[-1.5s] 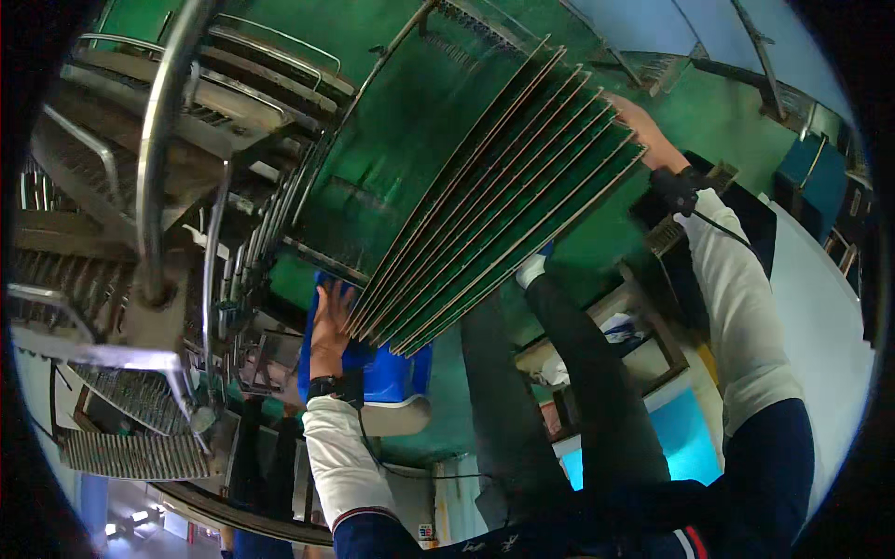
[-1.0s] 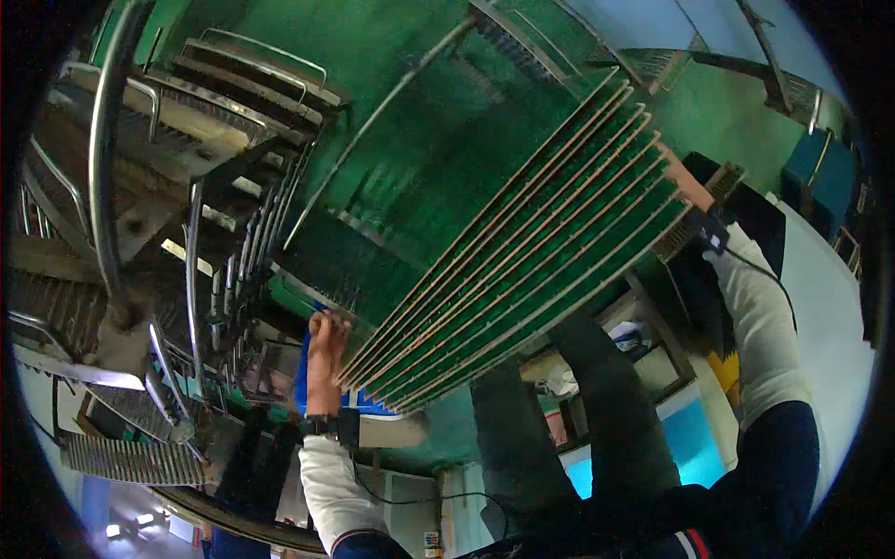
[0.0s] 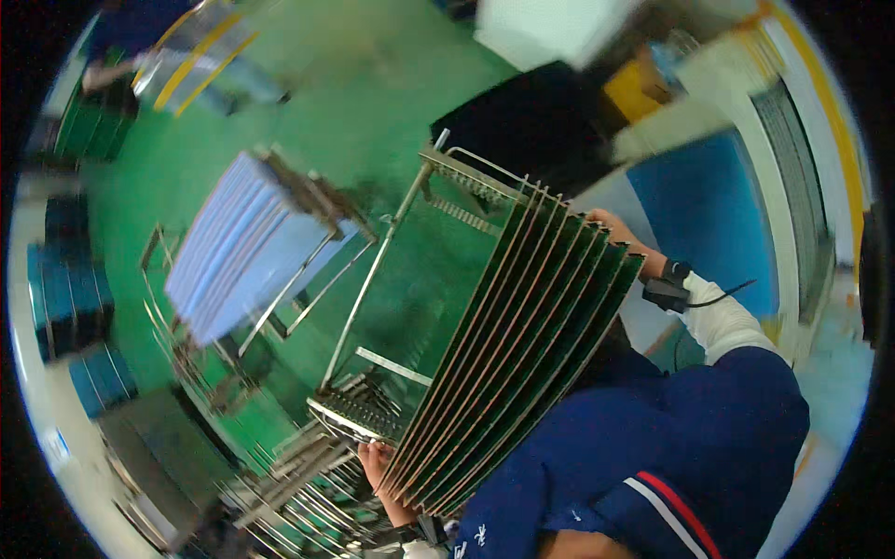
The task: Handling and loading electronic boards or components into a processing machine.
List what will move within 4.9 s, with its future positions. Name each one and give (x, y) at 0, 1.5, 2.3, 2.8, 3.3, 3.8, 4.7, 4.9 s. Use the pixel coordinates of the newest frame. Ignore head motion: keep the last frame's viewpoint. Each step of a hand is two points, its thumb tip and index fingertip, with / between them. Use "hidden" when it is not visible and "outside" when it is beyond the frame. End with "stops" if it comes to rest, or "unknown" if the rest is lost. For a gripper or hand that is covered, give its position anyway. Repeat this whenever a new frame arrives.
metal rack of circuit boards: (473, 333) (553, 328) (589, 307) (606, 313) (593, 323) stops
green circuit board panel: (459, 335) (601, 344) (641, 328) (660, 351) (681, 377) (658, 345) (709, 285) (804, 247)
green circuit board panel: (471, 341) (571, 342) (607, 319) (620, 336) stops
left hand: (370, 444)/(372, 442) (541, 175)/(542, 169) (610, 205)/(630, 176) (626, 327)/(667, 281) (632, 338)/(674, 290) (654, 352)/(702, 294) (659, 377)/(686, 322) (661, 380)/(688, 324)
right hand: (582, 225)/(580, 226) (565, 452)/(572, 449) (594, 435)/(586, 434) (632, 428)/(619, 434) (717, 383)/(708, 365) (679, 344)/(668, 338) (793, 395)/(795, 403) unknown

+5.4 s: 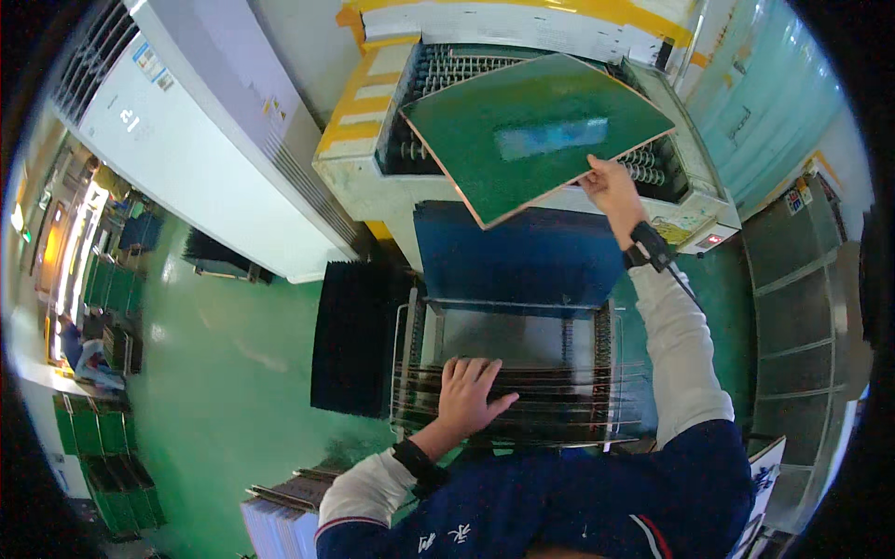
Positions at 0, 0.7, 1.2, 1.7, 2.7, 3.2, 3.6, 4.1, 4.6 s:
green circuit board panel: (531, 129) (539, 112) (547, 107) (558, 92) stops
small black control knob: (710, 259) (710, 259) (710, 259) (710, 259) (692, 256) stops
left hand: (514, 394)/(499, 361) (517, 391)/(502, 360) (514, 394)/(499, 362) (496, 392)/(487, 362) (494, 377)/(477, 362) (501, 376)/(481, 364) stops
right hand: (593, 155)/(598, 159) (532, 162)/(534, 145) (527, 156)/(532, 137) (649, 235)/(647, 247) (691, 255)/(691, 258) stops

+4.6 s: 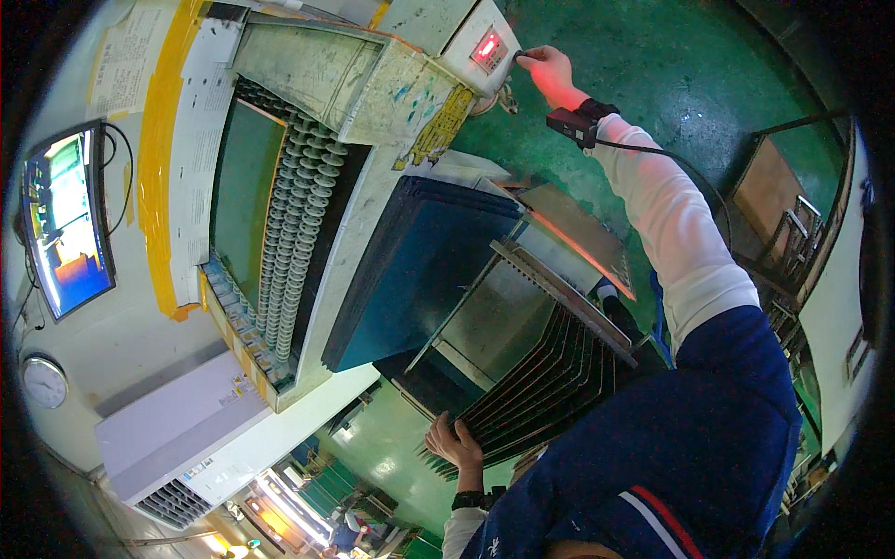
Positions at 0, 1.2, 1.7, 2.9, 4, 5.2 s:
green circuit board panel: (515, 369) (515, 369) (515, 369) (463, 373) (288, 265) (296, 247)
left hand: (460, 420)/(447, 415) (462, 420)/(450, 415) (463, 411)/(437, 405) (483, 449)/(449, 438) (476, 449)/(446, 439) (474, 443)/(441, 435)
right hand: (519, 59)/(525, 56) (520, 66)/(527, 66) (485, 303)/(487, 285) (467, 390)/(472, 380) (332, 282)/(341, 283) (330, 278)/(337, 278)

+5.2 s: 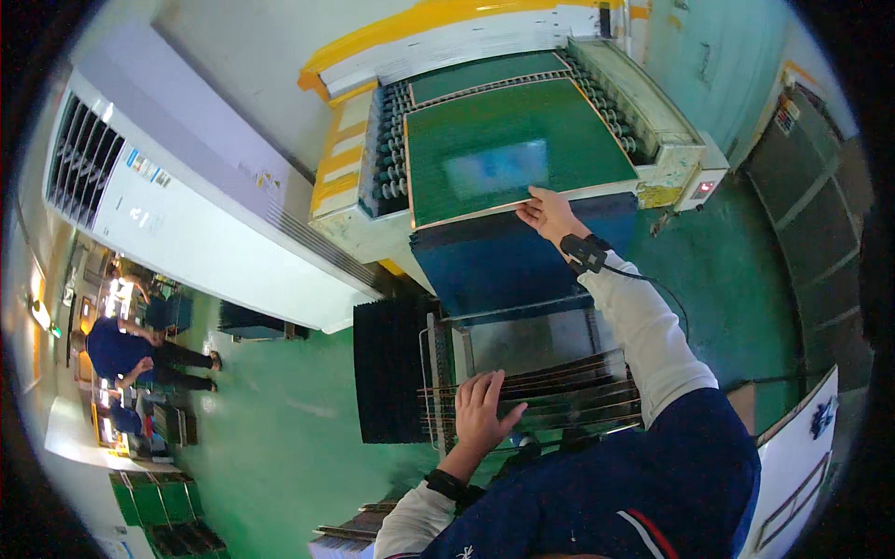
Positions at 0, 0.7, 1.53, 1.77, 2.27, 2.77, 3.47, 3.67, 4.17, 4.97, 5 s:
green circuit board panel: (510, 151) (529, 119) stops
left hand: (523, 404)/(501, 374) (509, 407)/(496, 375) (504, 399)/(488, 374) (505, 401)/(485, 375) (500, 402)/(484, 376) (503, 400)/(484, 376) stops
right hand: (530, 188)/(529, 194) (642, 206)/(638, 214) (694, 210)/(686, 219) (693, 204)/(686, 213) (688, 206)/(685, 208) (687, 206)/(685, 210) (685, 207)/(683, 211) (686, 206)/(683, 210) (685, 207)/(684, 212) (674, 221)/(670, 233) (669, 225)/(666, 238)

